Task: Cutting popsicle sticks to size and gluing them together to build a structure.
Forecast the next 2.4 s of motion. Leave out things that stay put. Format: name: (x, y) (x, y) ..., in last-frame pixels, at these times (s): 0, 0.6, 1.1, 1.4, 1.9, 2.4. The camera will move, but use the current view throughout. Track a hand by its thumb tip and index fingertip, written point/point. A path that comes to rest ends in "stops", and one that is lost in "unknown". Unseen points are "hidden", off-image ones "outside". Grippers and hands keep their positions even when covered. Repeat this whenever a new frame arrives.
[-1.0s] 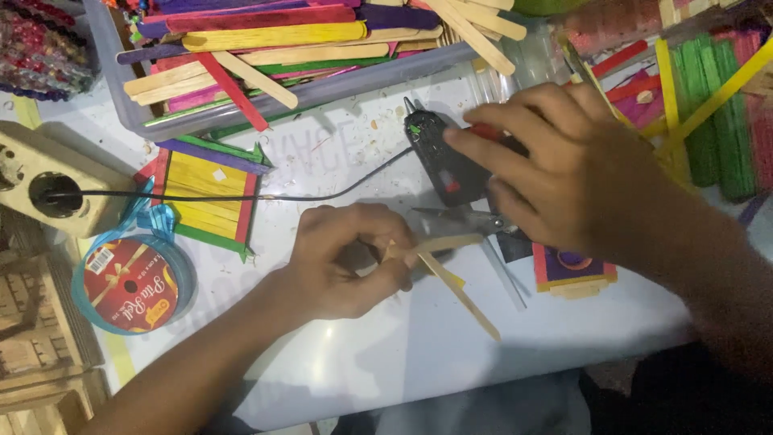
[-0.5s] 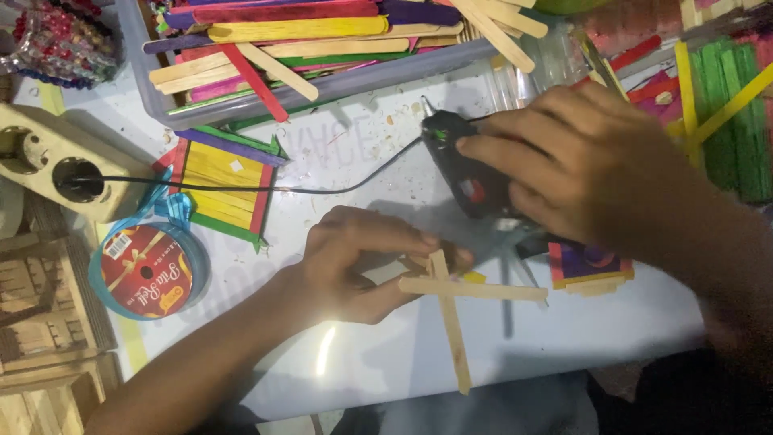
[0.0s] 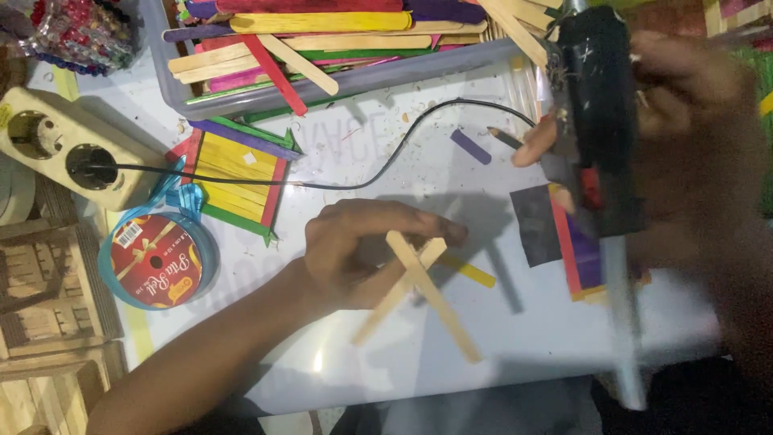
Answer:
black hot glue gun: (598, 127) (676, 110) (628, 179) (556, 228) (580, 190) (620, 168)
crossed plain popsicle stick structure: (415, 271) (401, 258) (432, 259) (438, 266) (455, 267) (455, 256)
black-handled scissors: (532, 240) (542, 260) stops
left hand: (422, 252)/(426, 221) (427, 250)/(410, 221) (434, 261)/(434, 207) (441, 259)/(424, 222) (448, 245)/(438, 223) (422, 237)/(426, 230)
right hand: (588, 102)/(558, 97) (679, 113)/(585, 87) (539, 195)/(523, 185) (483, 259)/(513, 229) (486, 235)/(489, 233) (590, 215)/(593, 139)

